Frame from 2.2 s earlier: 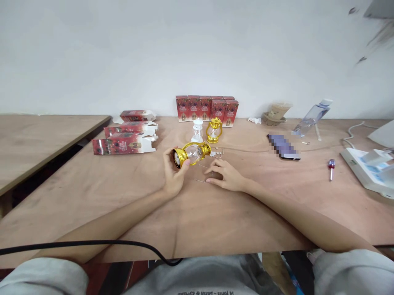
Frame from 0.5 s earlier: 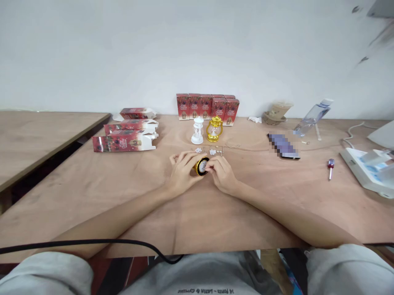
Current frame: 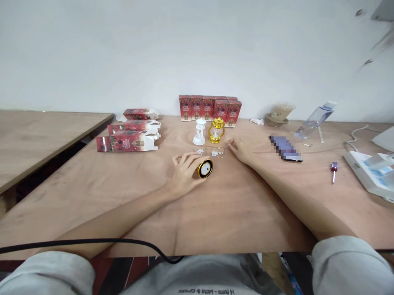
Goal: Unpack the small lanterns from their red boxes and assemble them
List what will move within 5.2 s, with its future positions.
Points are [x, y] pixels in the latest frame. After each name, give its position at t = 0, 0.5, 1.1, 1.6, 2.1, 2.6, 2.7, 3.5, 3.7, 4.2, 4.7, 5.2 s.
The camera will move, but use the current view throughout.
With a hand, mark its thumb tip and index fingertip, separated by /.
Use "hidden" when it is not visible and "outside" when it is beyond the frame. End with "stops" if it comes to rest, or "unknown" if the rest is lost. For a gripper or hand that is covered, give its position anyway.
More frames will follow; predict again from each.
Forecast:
small white battery cover: [206, 169] [207, 170] [207, 171] [207, 171] [207, 172] [207, 171] [207, 171] [206, 171] [206, 172] [213, 165] [231, 151] [231, 151]
right hand: [230, 144]/[230, 146] [240, 157]/[239, 158] [229, 149]/[225, 150] [226, 131]/[226, 125] [215, 133]/[212, 124] [224, 144]/[224, 146] [224, 143]/[223, 144] [210, 169]/[210, 169] [209, 170]/[209, 171] [220, 161]/[219, 164] [235, 145]/[235, 148] [207, 173]/[206, 173]

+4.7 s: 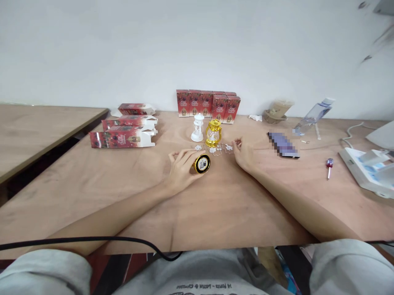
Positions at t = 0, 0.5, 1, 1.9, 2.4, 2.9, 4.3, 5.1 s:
right hand: [233, 142]/[233, 145] [205, 169]/[204, 170] [206, 169]/[207, 171] [230, 145]/[232, 147] [206, 169]/[206, 169] [206, 168]/[207, 168] [224, 150]/[224, 152] [224, 152]/[224, 155]

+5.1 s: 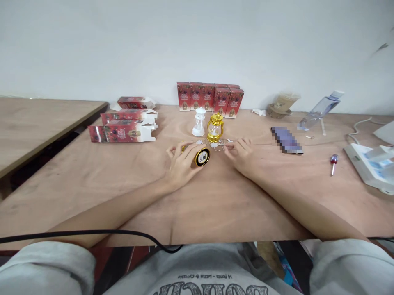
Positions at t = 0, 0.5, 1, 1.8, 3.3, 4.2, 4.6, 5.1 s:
gold lantern: [198, 156] [212, 158] [235, 125] [234, 122] stops
red lantern box: [222, 101] [222, 101] [222, 101] [221, 101] [205, 153] [204, 147] [207, 152] [199, 123]
left hand: [204, 162]/[205, 148] [209, 176]/[224, 180] [206, 171]/[221, 166] [204, 172]/[211, 171] [194, 146]/[191, 140] [186, 138]/[188, 142] [197, 153]/[188, 135] [189, 133]/[158, 96]
right hand: [225, 147]/[225, 150] [229, 141]/[228, 140] [239, 120]/[239, 114] [234, 90]/[236, 83] [223, 158]/[221, 145] [228, 159]/[221, 165] [225, 155]/[225, 159] [253, 132]/[251, 134]

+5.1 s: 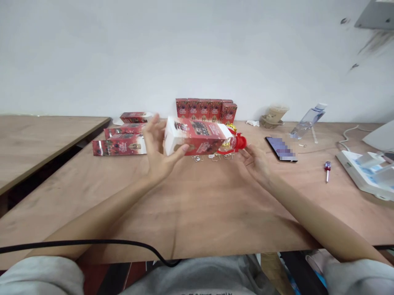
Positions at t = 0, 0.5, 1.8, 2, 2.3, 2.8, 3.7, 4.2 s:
red lantern box: [196, 137] [181, 140] [175, 153] [178, 155] [185, 162] [177, 170] [125, 133] [126, 131]
red lantern: [233, 144] [235, 163] [240, 158] [240, 158] [240, 158] [240, 158] [234, 163] [219, 168]
left hand: [187, 147]/[159, 116] [195, 151]/[177, 119] [194, 164]/[206, 150] [197, 168]/[206, 154] [202, 173]/[204, 153] [198, 174]/[187, 169] [138, 135]/[142, 120] [198, 183]/[197, 152]
right hand: [246, 143]/[245, 145] [242, 152]/[242, 152] [210, 164]/[205, 145] [210, 162]/[200, 151] [211, 160]/[202, 159] [202, 176]/[198, 177] [228, 156]/[229, 142] [222, 148]/[223, 151]

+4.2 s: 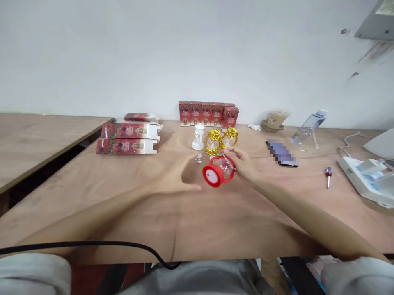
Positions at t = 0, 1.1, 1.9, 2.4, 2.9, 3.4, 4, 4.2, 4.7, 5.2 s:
red lantern: [220, 170] [206, 171] [201, 166] [203, 171] [207, 176] [207, 176] [200, 166] [199, 171] [194, 173] [195, 172]
thin wire lantern handle: hidden hidden hidden [225, 166] hidden hidden [227, 166] [244, 148] [240, 157] [241, 157]
small white battery cover: [211, 176] hidden hidden hidden hidden hidden hidden [186, 173] [196, 174] [197, 174]
left hand: [199, 185]/[199, 154] [208, 184]/[203, 167] [202, 171]/[192, 167] [196, 166]/[193, 167] [202, 171]/[196, 170] [200, 170]/[196, 170] [192, 165]/[188, 165] [201, 175]/[189, 166] [201, 175]/[198, 163] [202, 176]/[202, 165]
right hand: [224, 150]/[225, 154] [208, 183]/[213, 181] [221, 164]/[222, 164] [222, 159]/[223, 164] [214, 173]/[218, 171] [220, 168]/[223, 170] [233, 156]/[233, 160] [252, 146]/[251, 149] [245, 160]/[242, 159] unknown

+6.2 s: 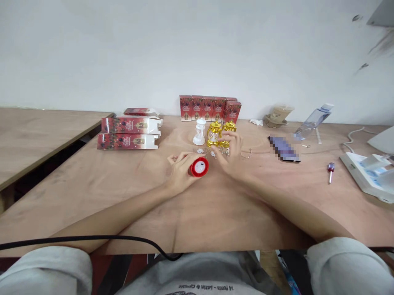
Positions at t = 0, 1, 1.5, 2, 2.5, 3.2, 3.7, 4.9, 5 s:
red lantern: [196, 166] [198, 170] [197, 168] [198, 170] [200, 175] [200, 175] [202, 176] [200, 168] [200, 168]
small white battery cover: [199, 167] [204, 171] [203, 170] [204, 171] [207, 178] hidden hidden [240, 148] [241, 149]
left hand: [202, 171]/[204, 159] [200, 171]/[206, 161] [196, 170]/[204, 161] [198, 171]/[203, 161] [204, 175]/[209, 170] [205, 176]/[207, 171] [204, 176]/[209, 172] [204, 171]/[205, 159] [204, 172]/[205, 156]
right hand: [213, 147]/[217, 140] [212, 171]/[212, 173] [243, 150]/[244, 153] [235, 154]/[234, 152] [212, 175]/[209, 178] [210, 178]/[207, 180] [212, 182]/[209, 184] [240, 146]/[241, 148] [243, 146]/[244, 148]

